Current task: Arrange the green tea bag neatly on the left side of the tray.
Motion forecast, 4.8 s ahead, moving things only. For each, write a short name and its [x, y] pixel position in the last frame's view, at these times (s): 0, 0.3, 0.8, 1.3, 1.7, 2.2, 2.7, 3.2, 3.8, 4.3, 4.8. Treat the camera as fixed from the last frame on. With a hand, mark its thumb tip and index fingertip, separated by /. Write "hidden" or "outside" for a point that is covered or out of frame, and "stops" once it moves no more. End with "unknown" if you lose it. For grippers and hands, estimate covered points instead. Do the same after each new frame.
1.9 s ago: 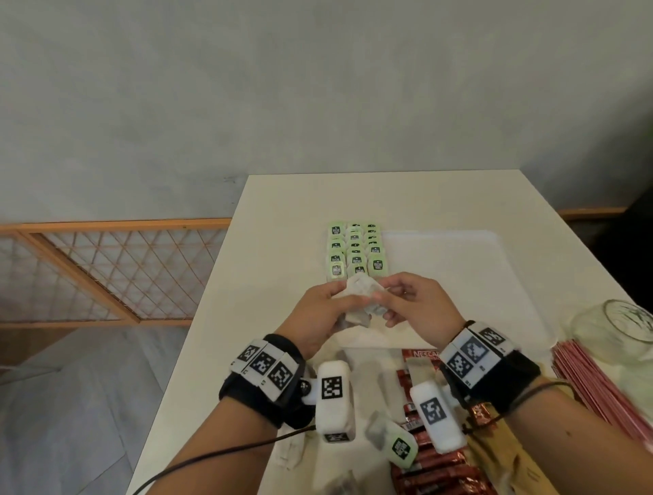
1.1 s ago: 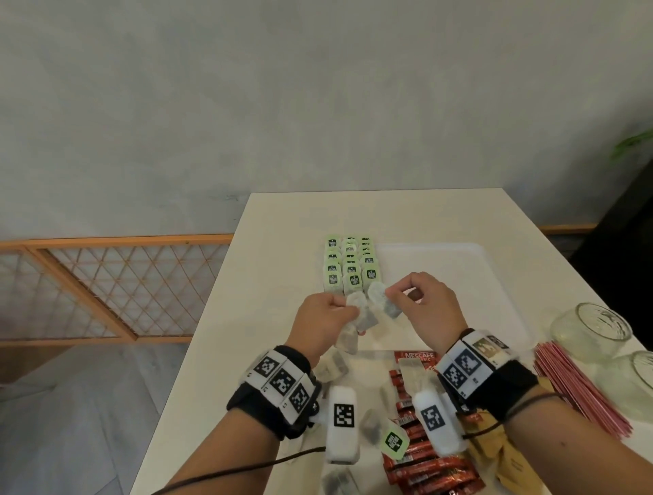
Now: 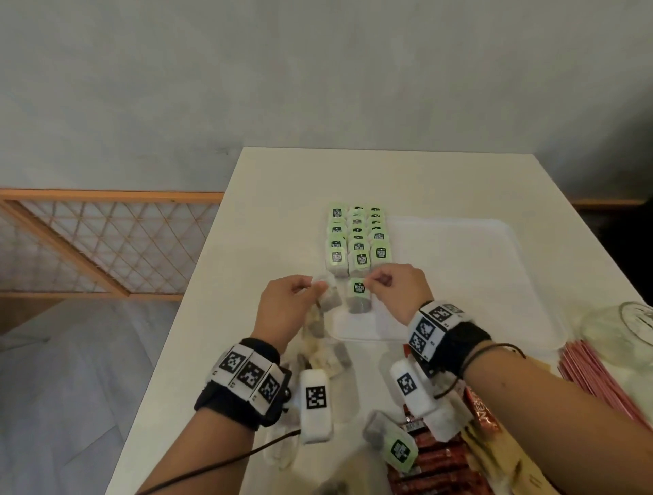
green-tagged tea bag: [358, 294] [343, 271] [340, 265] stops
green-tagged tea bag: [326, 293] [322, 289] [329, 290] [349, 297] [367, 308] [377, 306] [374, 298] [364, 270] stops
green-tagged tea bag: hidden hidden hidden hidden hidden hidden [334, 302] [326, 291] [364, 290] [395, 287] [383, 293]
left hand: [323, 280]/[322, 294] [316, 280]/[322, 288] [319, 281]/[324, 291] [315, 323]/[320, 302] [360, 286]/[363, 276] [371, 289]/[379, 270] [332, 277]/[335, 266] [313, 269]/[325, 260] [348, 266]/[360, 255] [379, 279]/[378, 291] [380, 283]/[383, 288]
right hand: [367, 279]/[366, 283] [350, 256]/[351, 257] [323, 271]/[328, 263] [354, 285]/[359, 289] [374, 286]/[389, 294] [386, 274]/[386, 273] [379, 290]/[383, 288] [372, 264]/[374, 262] [361, 293]/[373, 291] [378, 285]/[395, 295] [384, 280]/[387, 270]

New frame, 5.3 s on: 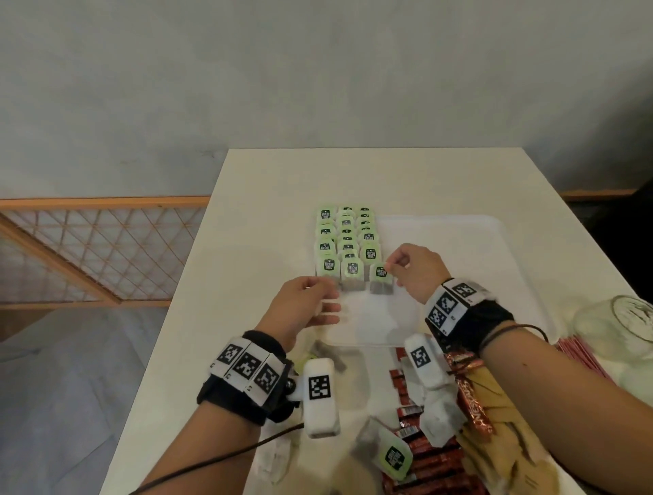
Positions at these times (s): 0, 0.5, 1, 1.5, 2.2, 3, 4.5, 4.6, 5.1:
green-tagged tea bag: hidden [324, 290] [363, 282] [349, 291] [330, 277] [329, 269] stops
green-tagged tea bag: [386, 449] [386, 449] [386, 449] [386, 449] [386, 449] [386, 449] [381, 426] [385, 426] [395, 427]
green-tagged tea bag: [321, 361] [321, 361] [321, 361] [321, 361] [325, 365] [331, 370] [344, 370] [342, 370] [372, 375]
left hand: [331, 285]/[335, 284] [320, 255]/[341, 274] [359, 294]/[362, 281] [354, 299]/[355, 296] [326, 292]/[312, 286] [327, 405]/[322, 351] [346, 384]/[364, 385] [347, 380]/[362, 383] [384, 386]/[370, 382]
right hand: [386, 264]/[389, 266] [367, 262]/[372, 250] [369, 287]/[376, 289] [360, 292]/[357, 286] [330, 269]/[334, 271] [345, 370]/[328, 359] [375, 433]/[365, 411] [376, 417]/[369, 410] [383, 394]/[389, 387]

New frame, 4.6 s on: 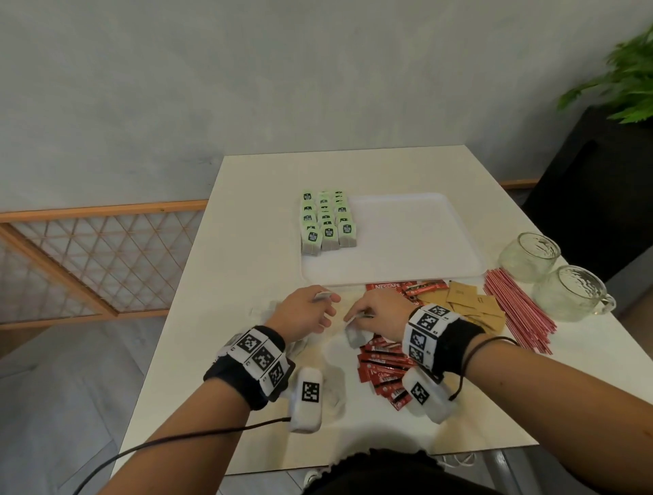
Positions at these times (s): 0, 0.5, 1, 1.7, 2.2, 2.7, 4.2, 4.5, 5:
green-tagged tea bag: [357, 332] [364, 330] [369, 314] [348, 270] [340, 259] [328, 244] stops
green-tagged tea bag: [323, 296] [346, 295] [341, 288] [327, 253] [308, 242] [303, 236] hidden hidden [310, 234]
green-tagged tea bag: hidden hidden hidden hidden hidden hidden [318, 242] [323, 244] [311, 256]
left hand: [327, 297]/[338, 302] [353, 295]/[343, 296] [336, 291]/[329, 292] [341, 258]/[334, 263] [300, 238]/[300, 244] [295, 232]/[298, 237] [312, 226]/[317, 223] [319, 218]/[324, 224] [308, 246]/[308, 251]
right hand: [350, 323]/[345, 323] [354, 305]/[358, 304] [366, 305]/[352, 290] [337, 262]/[327, 246] [337, 247]/[340, 246] [325, 231]/[326, 230] [318, 252]/[321, 237] [324, 249]/[324, 241] [334, 253]/[333, 251]

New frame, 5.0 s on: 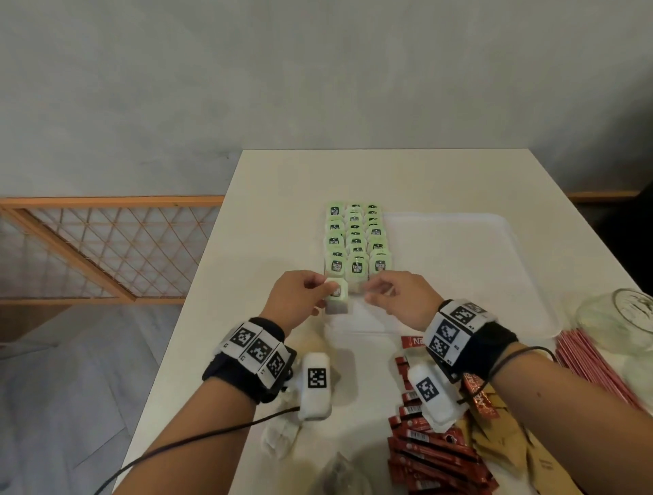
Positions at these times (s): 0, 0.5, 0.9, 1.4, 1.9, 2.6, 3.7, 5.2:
green-tagged tea bag: [337, 295] [338, 284] [351, 279] [334, 275] stops
green-tagged tea bag: [444, 408] [444, 408] [444, 408] [444, 402] [451, 391] [438, 359] [400, 317] [382, 279]
green-tagged tea bag: hidden hidden [422, 367] [426, 372] [420, 362] hidden [386, 305] [338, 286]
left hand: [334, 283]/[333, 288] [332, 276]/[333, 269] [359, 293]/[361, 274] [419, 360]/[440, 357] [418, 359]/[404, 354] [426, 321]/[430, 327] [394, 307]/[407, 302] [331, 283]/[344, 288]
right hand: [365, 295]/[363, 290] [381, 280]/[389, 268] [412, 331]/[413, 311] [440, 403]/[436, 351] [446, 383]/[444, 361] [431, 322]/[433, 334] [409, 301]/[420, 307] [388, 272]/[386, 266]

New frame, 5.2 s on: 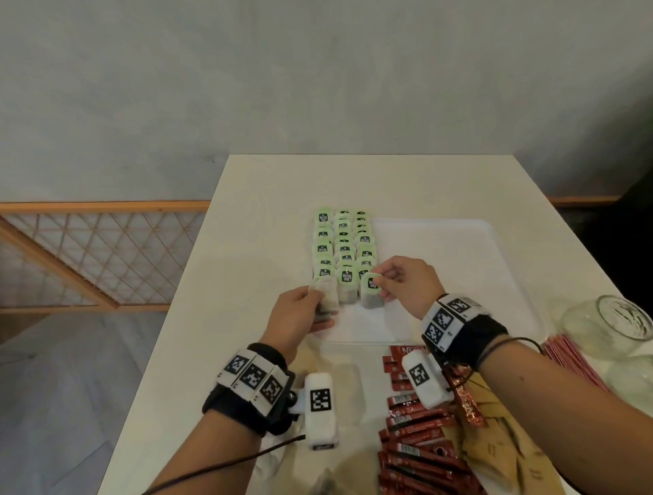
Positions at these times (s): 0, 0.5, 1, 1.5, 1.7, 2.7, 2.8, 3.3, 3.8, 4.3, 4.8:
green-tagged tea bag: [326, 296] [344, 299] [365, 305] [367, 298] [361, 309] hidden hidden hidden hidden [350, 294] [350, 294]
green-tagged tea bag: [322, 302] [332, 298] [326, 300] [346, 293] [333, 302] [332, 296] [343, 294] [338, 307] [326, 295] stops
green-tagged tea bag: hidden hidden hidden hidden hidden hidden hidden hidden hidden [307, 390] [340, 396]
small bunch of tea bags: hidden hidden hidden hidden hidden hidden hidden hidden hidden [285, 395] [313, 392]
left hand: [319, 292]/[332, 297] [337, 297]/[345, 299] [338, 300]/[344, 308] [355, 291]/[352, 310] [351, 299]/[355, 300] [335, 299]/[325, 280] [338, 295]/[325, 281] [328, 303]/[335, 298] [331, 305]/[315, 287] [281, 402]/[290, 358] [319, 407]/[329, 372]
right hand: [377, 281]/[375, 274] [374, 273]/[372, 266] [372, 289]/[374, 295] [368, 276]/[368, 275] [365, 296]/[366, 299] [337, 291]/[345, 296] [344, 286]/[356, 294] [339, 294]/[342, 294] [336, 286]/[338, 288] [323, 354]/[328, 345] [334, 399]/[347, 370]

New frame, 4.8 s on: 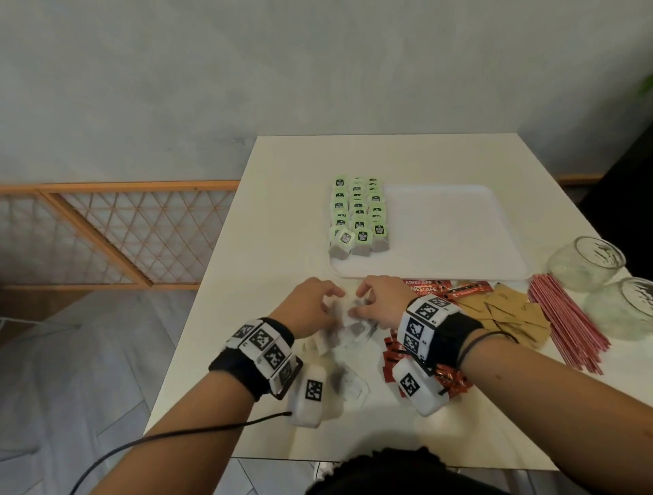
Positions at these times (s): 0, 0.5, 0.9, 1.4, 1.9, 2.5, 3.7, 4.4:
green-tagged tea bag: [353, 314] [359, 314] [396, 279] [390, 270] [385, 268] [392, 270] [379, 264] [380, 242]
small bunch of tea bags: [331, 309] [330, 306] [333, 279] [362, 269] [376, 261] [359, 268] [355, 256] [331, 251]
left hand: [335, 319]/[344, 296] [331, 315]/[323, 299] [336, 284]/[333, 272] [382, 284]/[374, 261] [382, 261]/[394, 263] [379, 272]/[384, 271] [366, 257]/[366, 260] [334, 248]/[338, 256]
right hand: [347, 312]/[359, 295] [363, 323]/[376, 317] [393, 277]/[401, 269] [386, 272]/[385, 274] [389, 262]/[377, 271] [401, 256]/[405, 262] [384, 248]/[383, 250] [381, 226]/[385, 221]

